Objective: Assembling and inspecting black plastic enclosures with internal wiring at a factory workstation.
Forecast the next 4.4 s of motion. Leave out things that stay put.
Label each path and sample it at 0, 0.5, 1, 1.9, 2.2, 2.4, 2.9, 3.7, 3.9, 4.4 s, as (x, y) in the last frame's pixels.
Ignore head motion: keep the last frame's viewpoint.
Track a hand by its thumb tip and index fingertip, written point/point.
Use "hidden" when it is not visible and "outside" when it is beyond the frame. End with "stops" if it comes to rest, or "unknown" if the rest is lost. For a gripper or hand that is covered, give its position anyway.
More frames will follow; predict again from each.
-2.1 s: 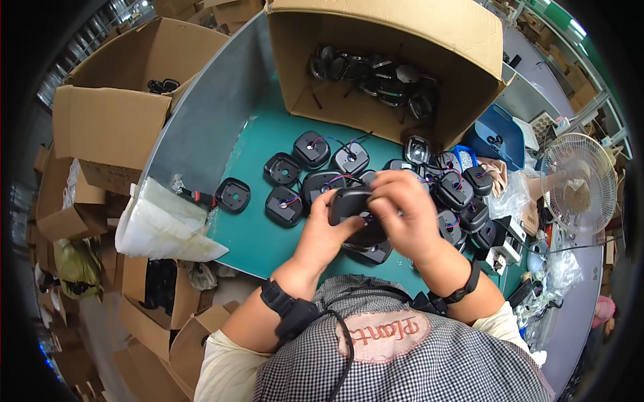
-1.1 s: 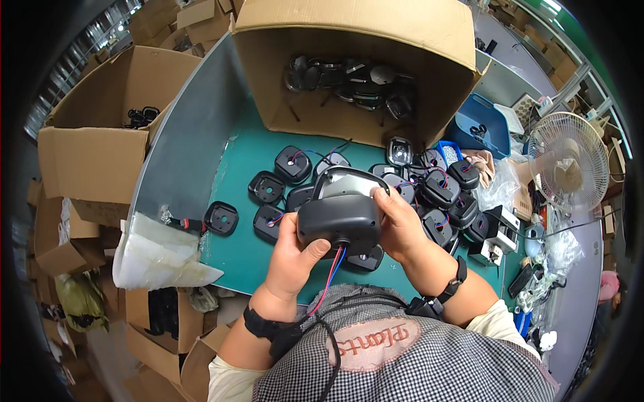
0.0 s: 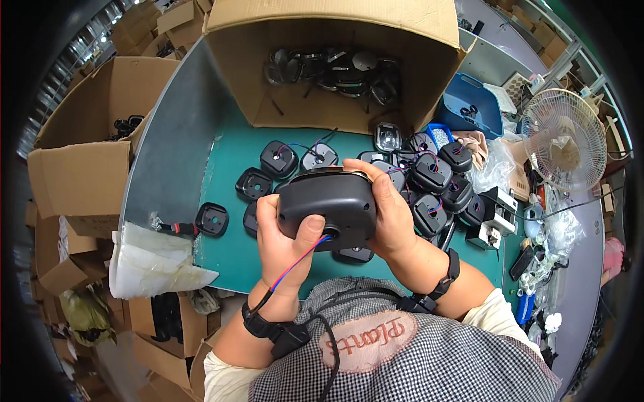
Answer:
black plastic housing shell: (327, 209) (328, 217) (318, 223) (332, 225) (345, 222) (356, 218) (366, 212) (403, 262) (413, 243) (454, 207)
chrome-rimmed lamp insert with wires: (330, 173) (326, 183) (315, 190) (329, 194) (337, 194) (346, 190) (350, 188) hidden hidden hidden
left hand: (323, 217)/(292, 202) (316, 245)/(301, 189) (322, 259)/(288, 194) (346, 257)/(298, 193) (351, 253)/(299, 188) (357, 253)/(309, 186) (356, 248)/(308, 192) (358, 237)/(373, 246) (366, 224)/(375, 229) (410, 209)/(409, 208)
right hand: (386, 170)/(346, 164) (387, 167)/(338, 169) (350, 241)/(341, 173) (352, 235)/(354, 174) (359, 242)/(358, 177) (361, 242)/(366, 176) (348, 231)/(366, 174) (386, 298)/(386, 272) (401, 248)/(401, 221) (449, 212)/(447, 191)

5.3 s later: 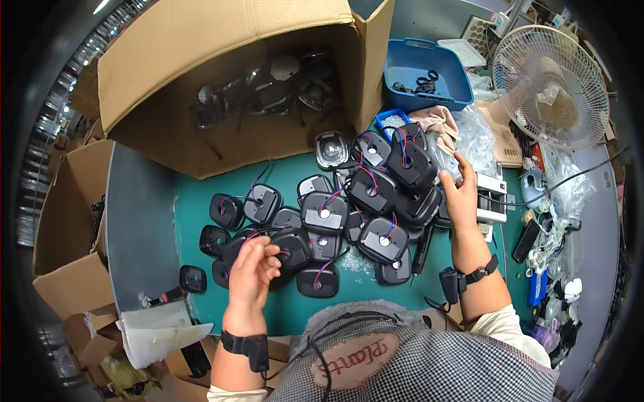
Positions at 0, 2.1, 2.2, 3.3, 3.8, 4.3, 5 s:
black plastic housing shell: (213, 240) (213, 240) (213, 240) (213, 240) (214, 239) (205, 249) (259, 313)
chrome-rimmed lamp insert with wires: (331, 150) (334, 258) (337, 254) (320, 250) (321, 285) (366, 302) (369, 294)
left hand: (258, 245)/(266, 240) (306, 298)/(301, 261) (311, 285)/(302, 253) (301, 257)/(295, 243) (202, 255)/(198, 245) (198, 261)/(198, 259) (230, 320)/(234, 312)
right hand: (442, 174)/(457, 155) (366, 264)/(341, 253) (368, 260)/(345, 250) (313, 285)/(306, 282) (316, 312)/(305, 303) (362, 305)/(350, 306) (383, 304)/(376, 299)

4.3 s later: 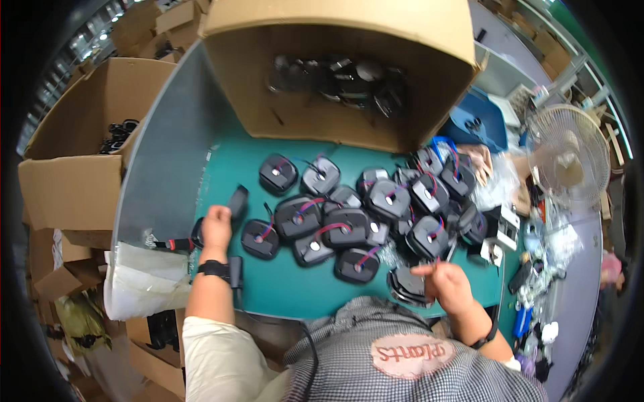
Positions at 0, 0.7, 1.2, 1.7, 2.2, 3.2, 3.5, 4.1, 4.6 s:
black plastic housing shell: (238, 202) (294, 279) (381, 308) (408, 313) (404, 292) (403, 298) (409, 303) (387, 308) (388, 304)
chrome-rimmed lamp insert with wires: (410, 285) (400, 294) (405, 298) (404, 307) (404, 315) hidden hidden (382, 294) (385, 289)
left hand: (227, 212)/(226, 210) (264, 279)/(269, 272) (361, 284)/(364, 284) (410, 316)/(401, 302) (398, 288)/(399, 284) (394, 296)/(400, 293) (401, 298)/(404, 294) (387, 315)/(373, 305) (390, 318)/(378, 301)
right hand: (435, 273)/(416, 278) (417, 294)/(410, 290) (412, 286)/(405, 280) (418, 286)/(411, 287) (416, 297)/(413, 297) (421, 287)/(411, 279) (421, 310)/(419, 293) (432, 299)/(426, 292) (401, 288)/(390, 289)

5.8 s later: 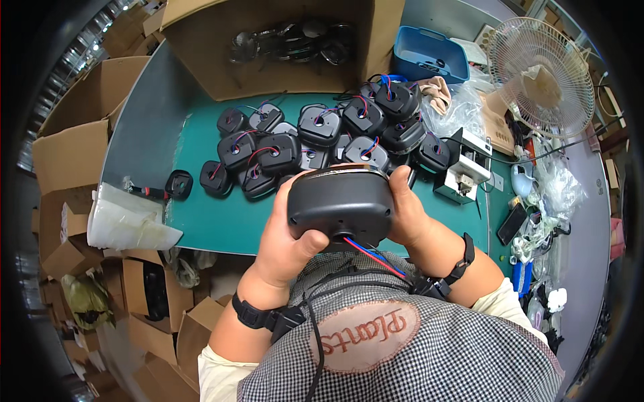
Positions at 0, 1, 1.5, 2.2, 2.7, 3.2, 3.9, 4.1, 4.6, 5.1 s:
black plastic housing shell: (340, 208) (345, 212) (346, 214) (345, 208) (358, 169) (414, 144) (431, 144) (433, 143) (419, 150) (409, 144)
chrome-rimmed lamp insert with wires: (340, 172) (337, 178) (339, 184) (333, 181) (355, 142) (415, 115) (429, 112) (432, 114) (415, 122) (411, 116)
left hand: (327, 237)/(311, 173) (364, 250)/(293, 172) (364, 250)/(304, 179) (361, 238)/(300, 183) (368, 204)/(313, 136) (397, 150)/(376, 101) (381, 103)/(393, 96) (381, 99)/(397, 103) (369, 125)/(378, 118) (364, 116)/(376, 113)
right hand: (404, 161)/(338, 170) (387, 228)/(362, 139) (367, 238)/(360, 150) (353, 224)/(354, 154) (368, 177)/(374, 131) (430, 152)/(431, 106) (440, 161)/(458, 106) (440, 162)/(458, 109) (438, 163)/(439, 107) (425, 166)/(436, 109)

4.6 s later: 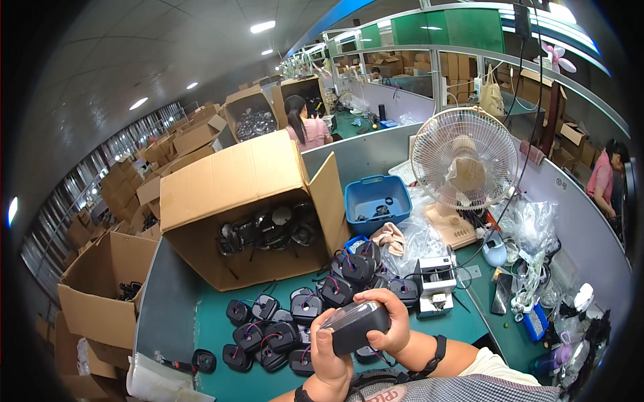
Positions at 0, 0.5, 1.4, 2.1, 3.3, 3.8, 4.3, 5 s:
black plastic housing shell: (358, 330) (355, 324) (351, 324) (353, 324) (357, 328) (340, 326) (399, 270) (390, 264)
left hand: (320, 332)/(334, 311) (320, 320)/(333, 307) (362, 351)/(324, 300) (357, 352)/(323, 303) (363, 358)/(327, 306) (332, 331)/(321, 311) (237, 338)/(225, 330) (241, 346)/(226, 335)
right hand: (366, 337)/(365, 295) (364, 338)/(368, 291) (385, 322)/(364, 287) (364, 338)/(365, 291) (370, 342)/(367, 292) (347, 338)/(353, 302) (403, 268)/(421, 257) (434, 230)/(452, 215)

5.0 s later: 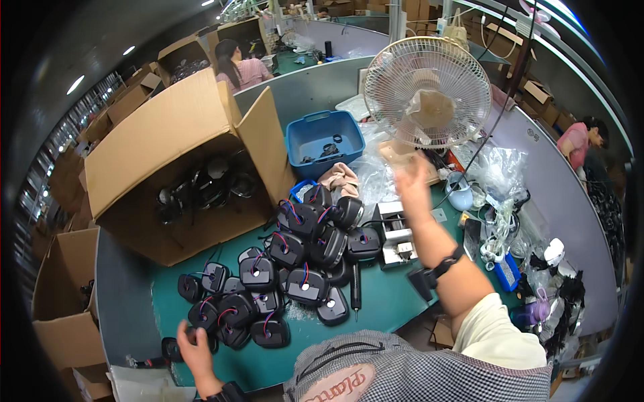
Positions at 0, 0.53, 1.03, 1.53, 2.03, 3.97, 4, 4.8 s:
left hand: (198, 333)/(180, 323) (117, 362)/(101, 368) (202, 388)/(181, 392) (137, 320)/(116, 323) (204, 206)/(180, 191) (297, 367)/(301, 314) (308, 372)/(313, 322) (329, 356)/(336, 341)
right hand: (397, 172)/(417, 154) (489, 148)/(522, 127) (388, 239)/(385, 235) (361, 257)/(356, 253) (425, 272)/(421, 270) (385, 322)/(376, 289) (372, 329)/(359, 299) (368, 359)/(359, 341)

